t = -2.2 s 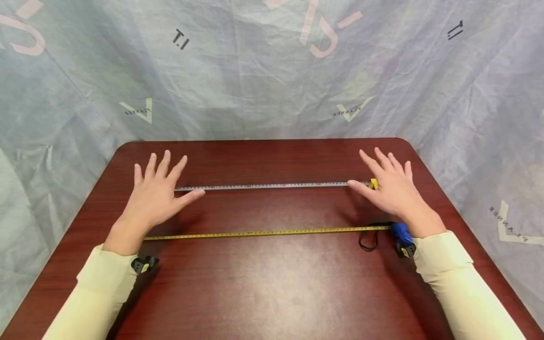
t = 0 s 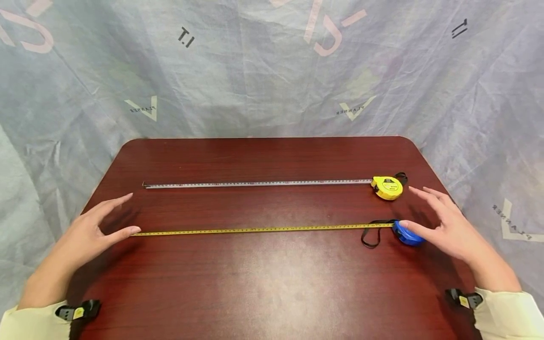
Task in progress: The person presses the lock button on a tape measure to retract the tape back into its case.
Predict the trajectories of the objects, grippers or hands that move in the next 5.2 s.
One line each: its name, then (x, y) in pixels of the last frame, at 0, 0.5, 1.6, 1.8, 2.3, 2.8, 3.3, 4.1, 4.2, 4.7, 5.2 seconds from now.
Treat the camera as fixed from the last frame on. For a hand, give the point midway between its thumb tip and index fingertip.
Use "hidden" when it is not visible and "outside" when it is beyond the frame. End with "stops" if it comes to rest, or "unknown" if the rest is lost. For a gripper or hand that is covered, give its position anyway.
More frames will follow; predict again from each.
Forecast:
blue tape measure: (409, 233) (409, 233) (409, 233) (409, 233) (410, 231) (415, 227) (422, 220) (435, 201) (436, 198) (441, 186) (440, 184)
left hand: (134, 212) (131, 219) (135, 231) (137, 232) (135, 231) (135, 230) (131, 223) (124, 202) (123, 198) (121, 183) (119, 180)
right hand: (409, 207) (406, 218) (399, 230) (399, 231) (400, 230) (405, 226) (411, 220) (423, 200) (424, 197) (429, 188) (426, 189)

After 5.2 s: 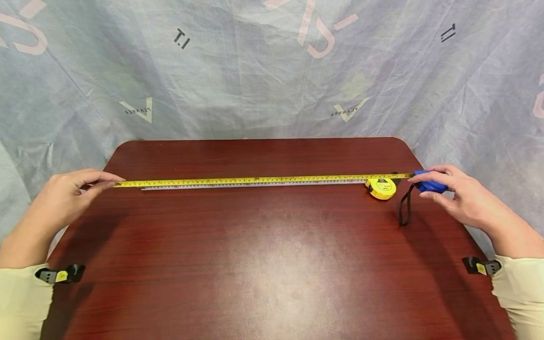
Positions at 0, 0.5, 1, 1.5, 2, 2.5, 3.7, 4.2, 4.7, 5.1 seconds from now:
blue tape measure: (431, 184) (429, 185) (429, 185) (429, 184) (424, 185) (416, 186) (392, 185) (383, 183) (372, 181) (364, 181)
left hand: (115, 182) (114, 183) (114, 184) (115, 184) (118, 185) (124, 185) (154, 187) (161, 185) (172, 184) (179, 184)
right hand: (418, 189) (420, 193) (421, 193) (421, 186) (416, 186) (410, 187) (386, 187) (377, 185) (366, 183) (358, 183)

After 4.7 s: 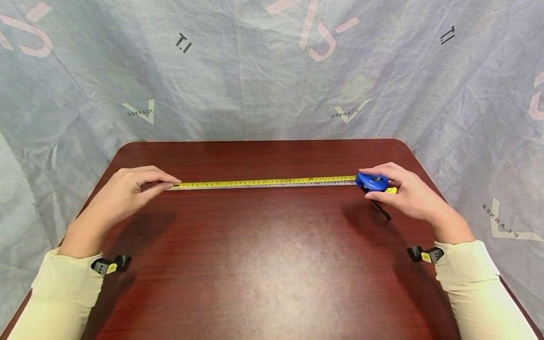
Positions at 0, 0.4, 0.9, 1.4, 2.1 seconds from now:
blue tape measure: (373, 183) (365, 183) (356, 185) (345, 187) (335, 193)
left hand: (174, 186) (182, 186) (193, 186) (207, 189) (227, 194)
right hand: (367, 185) (359, 185) (348, 186) (340, 190) (329, 197)

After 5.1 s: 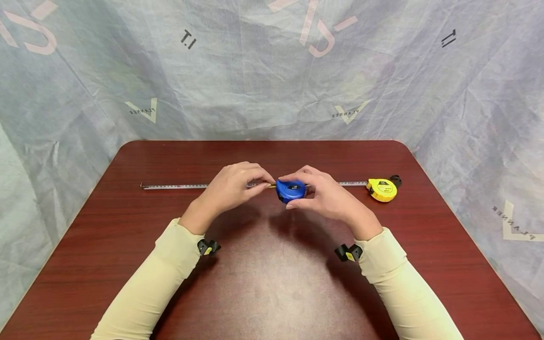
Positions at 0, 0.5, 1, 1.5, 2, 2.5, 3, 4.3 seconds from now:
blue tape measure: (292, 191) (291, 190) (301, 188) (328, 193) (373, 208) (396, 223) (397, 233) (398, 237)
left hand: (273, 186) (274, 187) (268, 187) (246, 187) (212, 189) (181, 193) (166, 200) (149, 185)
right hand: (284, 195) (285, 194) (294, 193) (323, 197) (367, 211) (389, 225) (390, 233) (403, 209)

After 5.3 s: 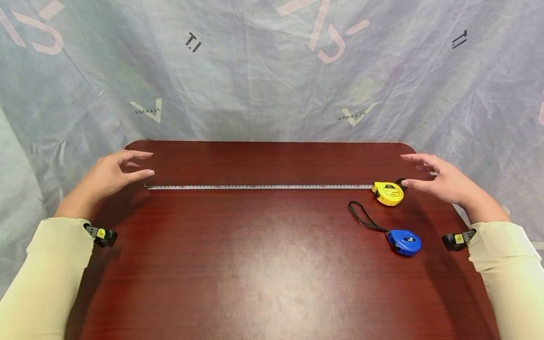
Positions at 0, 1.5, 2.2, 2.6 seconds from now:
left hand: (153, 164) (154, 185) (151, 182) (147, 177)
right hand: (405, 170) (385, 190) (386, 189) (390, 187)

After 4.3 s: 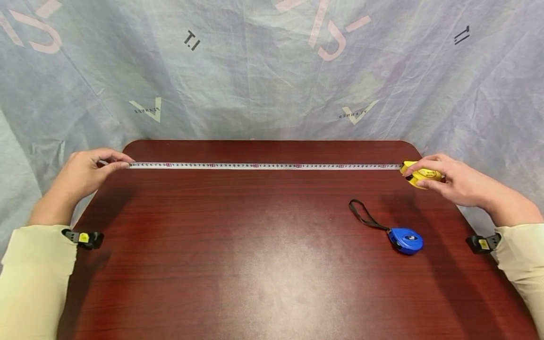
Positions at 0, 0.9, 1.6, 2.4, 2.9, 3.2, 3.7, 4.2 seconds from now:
yellow tape measure: (421, 174) (417, 172) (412, 177) (400, 177) (392, 177) (383, 178) (372, 177) (360, 172)
left hand: (128, 163) (130, 164) (139, 166) (151, 168) (159, 168) (165, 169) (177, 170) (186, 165)
right hand: (416, 181) (413, 169) (410, 176) (397, 177) (388, 177) (379, 178) (366, 178) (356, 174)

